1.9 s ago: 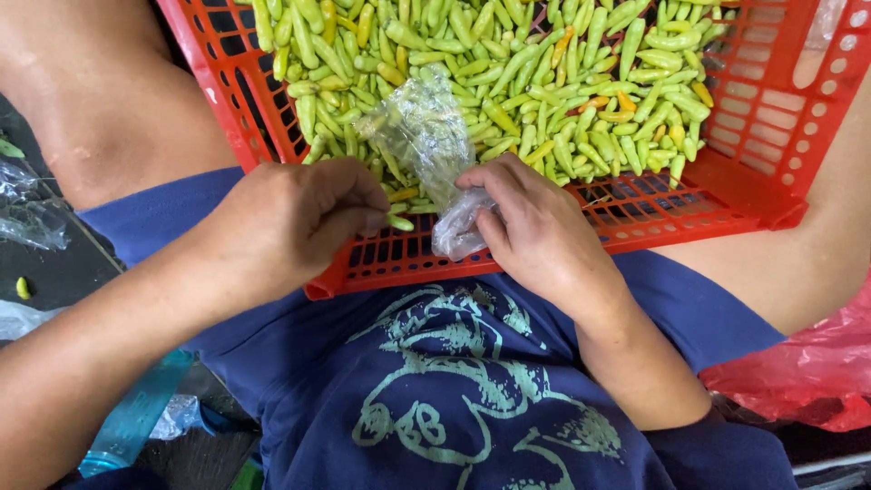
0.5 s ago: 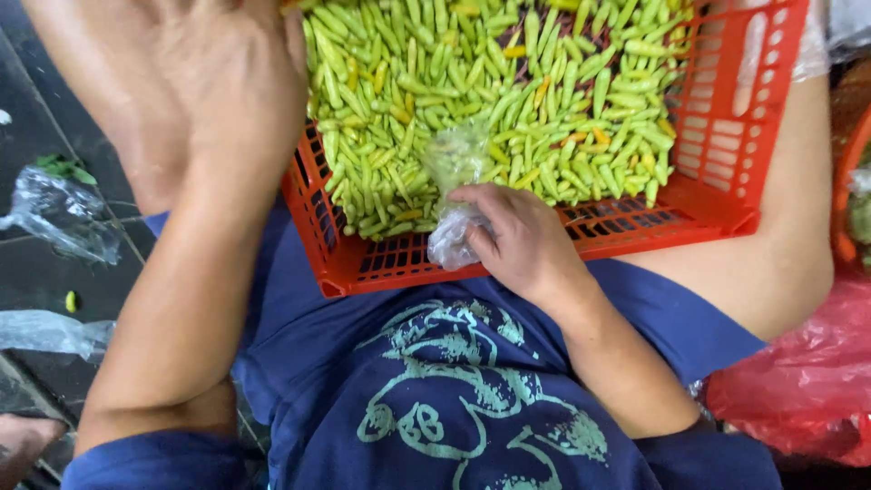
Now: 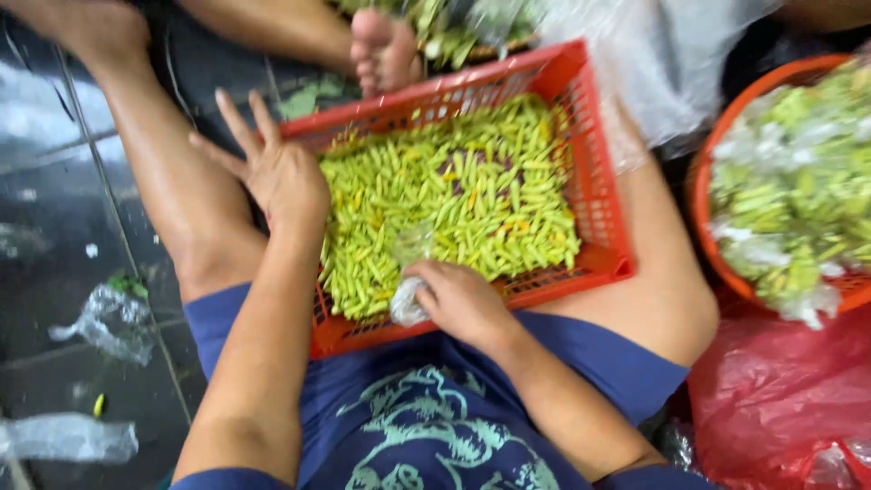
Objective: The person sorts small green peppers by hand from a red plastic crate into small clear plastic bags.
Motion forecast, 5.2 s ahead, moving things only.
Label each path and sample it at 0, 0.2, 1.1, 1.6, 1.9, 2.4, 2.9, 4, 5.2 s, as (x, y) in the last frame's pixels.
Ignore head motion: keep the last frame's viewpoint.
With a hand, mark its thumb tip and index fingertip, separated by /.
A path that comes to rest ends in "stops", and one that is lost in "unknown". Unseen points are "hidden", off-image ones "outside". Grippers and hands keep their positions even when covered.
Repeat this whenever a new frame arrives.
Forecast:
small clear plastic bag: (411, 272) (401, 266) (398, 275) (395, 268) (395, 270) (396, 230) (408, 231) (385, 216) (383, 223)
left hand: (301, 154)/(286, 143) (312, 140)/(295, 124) (317, 146)/(307, 139) (327, 159)/(319, 155) (335, 179)/(324, 173) outside outside (409, 260)/(382, 187) (410, 252)/(363, 170)
right hand: (424, 290)/(410, 273) (415, 280)/(403, 265) (410, 288)/(399, 272) (407, 284)/(397, 266) (406, 279)/(398, 263) (415, 265)/(410, 234) (434, 269)/(434, 232) (426, 220)/(433, 195) (405, 272)/(424, 239)

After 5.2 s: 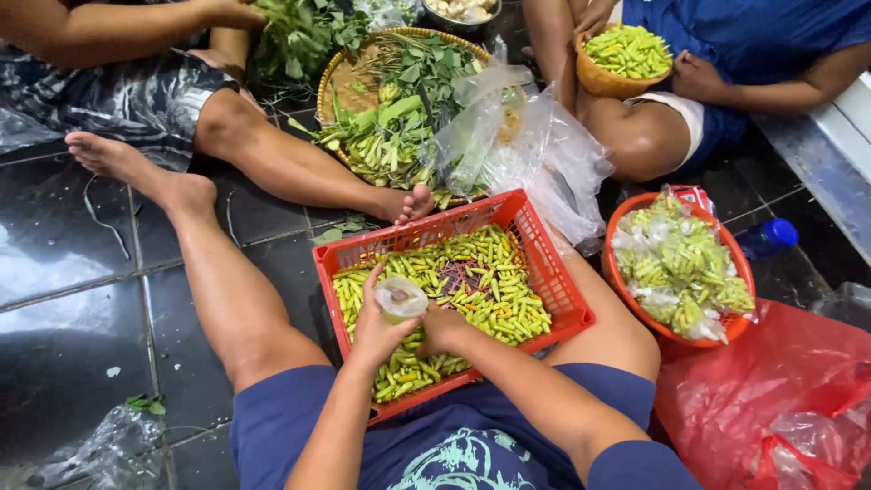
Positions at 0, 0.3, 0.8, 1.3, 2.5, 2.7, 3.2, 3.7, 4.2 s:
small clear plastic bag: (400, 299) (413, 299) (413, 294) (414, 300) (417, 297) stops
handful of green peppers: hidden (446, 308) (437, 284) (421, 291) hidden hidden hidden hidden hidden
left hand: (423, 318)/(381, 263) (422, 321)/(394, 265) (430, 319)/(407, 272) (438, 318)/(409, 267) (417, 298)/(410, 267) (421, 307)/(408, 275) (407, 294)/(408, 285) (408, 293)/(403, 285) (403, 289)/(400, 285)
right hand: (416, 357)/(427, 329) (446, 335)/(440, 309) (438, 304)/(430, 274) (432, 302)/(416, 278) (424, 300)/(423, 285) (434, 296)/(432, 282) (426, 305)/(413, 296) (440, 298)/(459, 255) (466, 288)/(458, 275)

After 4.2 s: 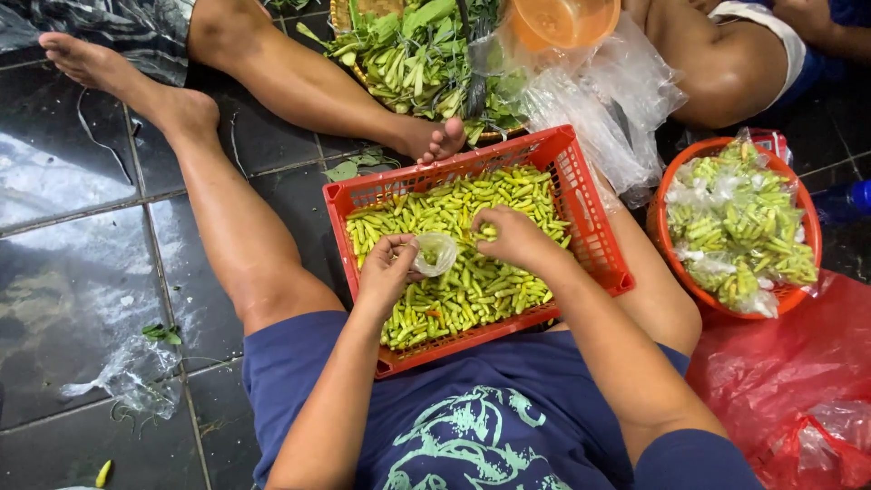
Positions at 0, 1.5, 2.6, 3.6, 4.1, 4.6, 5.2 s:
handful of green peppers: (486, 233) (424, 251) (429, 252) hidden hidden hidden hidden
left hand: (414, 242)/(412, 237) (400, 255)/(415, 241) (408, 253)/(418, 234) (419, 257)/(419, 244) (428, 257)/(423, 252) (423, 251)/(420, 257) (430, 253)/(429, 256)
right hand: (482, 247)/(475, 232) (446, 262)/(442, 240) (457, 256)/(451, 234) (450, 276)/(427, 248) (441, 268)/(430, 271) (454, 257)/(446, 235) (443, 276)/(444, 227)

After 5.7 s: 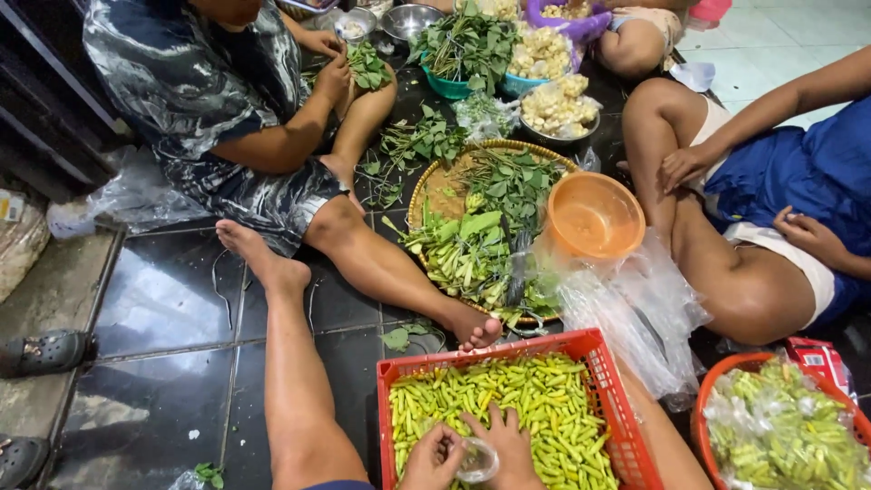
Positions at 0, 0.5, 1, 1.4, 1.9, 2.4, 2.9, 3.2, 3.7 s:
small clear plastic bag: (475, 460) (468, 451) (463, 444) (463, 434) (450, 437) (451, 421) (478, 412) (529, 424) (482, 451)
handful of green peppers: hidden hidden (497, 428) (481, 423) (455, 434) (452, 415) hidden hidden hidden
left hand: (462, 446)/(458, 447) (453, 439)/(454, 431) (447, 433)/(447, 430) (447, 419)/(447, 417) (432, 416)/(438, 416) (433, 412)/(433, 410) (449, 415)/(449, 408) outside/(446, 405) (442, 489)/(444, 447)
right hand: (466, 458)/(464, 412) (471, 457)/(470, 424) (500, 444)/(495, 418) (486, 438)/(486, 411) (470, 445)/(446, 423) (471, 419)/(469, 401) (471, 481)/(485, 375) (455, 440)/(444, 433) (580, 410)/(557, 393)

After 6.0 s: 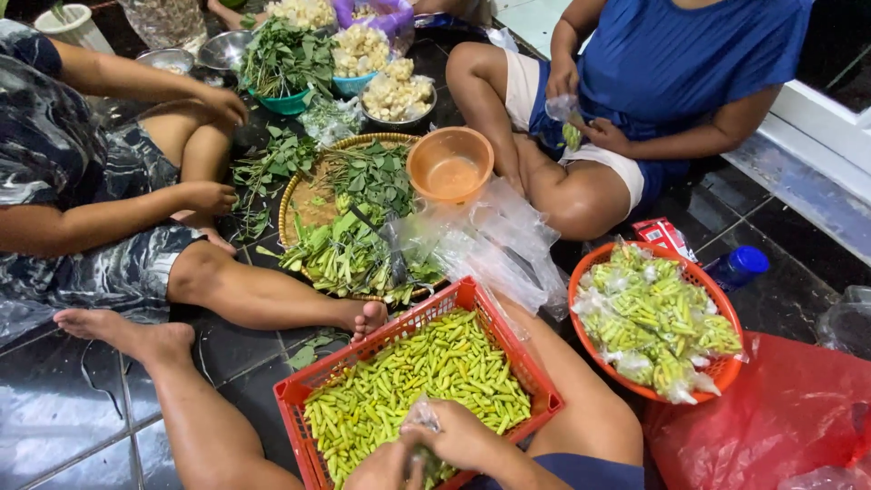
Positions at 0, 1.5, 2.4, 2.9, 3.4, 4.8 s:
small clear plastic bag: (421, 438) (425, 412) (539, 309) hidden hidden hidden
small clear plastic bag: hidden hidden hidden hidden (511, 246) (452, 376)
left hand: (414, 466)/(407, 427) (424, 419)/(418, 391) (397, 417)/(395, 403) (346, 416)/(341, 404) (376, 412)/(375, 397) (434, 434)/(427, 429)
right hand: (410, 432)/(410, 431) (429, 403)/(441, 397) (535, 330)/(548, 307) (604, 293)/(601, 264) (533, 286)/(531, 274) (447, 417)/(442, 414)

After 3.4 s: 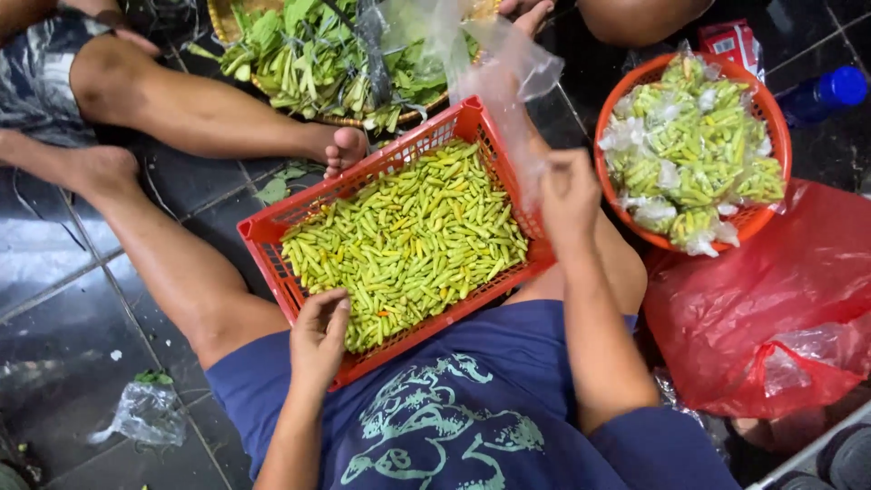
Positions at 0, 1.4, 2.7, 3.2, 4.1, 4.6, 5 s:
small clear plastic bag: (520, 129) (434, 276) (408, 298) (414, 286) (375, 295) (380, 294) (386, 292)
left hand: (349, 308)/(349, 293) (411, 331)/(404, 326) (401, 332)/(394, 316) (383, 317)/(378, 307) (397, 308)/(368, 267) (403, 307)/(367, 275) (406, 310)/(370, 272)
right hand: (538, 181)/(539, 168) (427, 318)/(422, 315) (429, 315)/(418, 283) (396, 338)/(391, 335) (386, 295)/(385, 291) (401, 306)/(409, 241) (413, 306)/(397, 260)

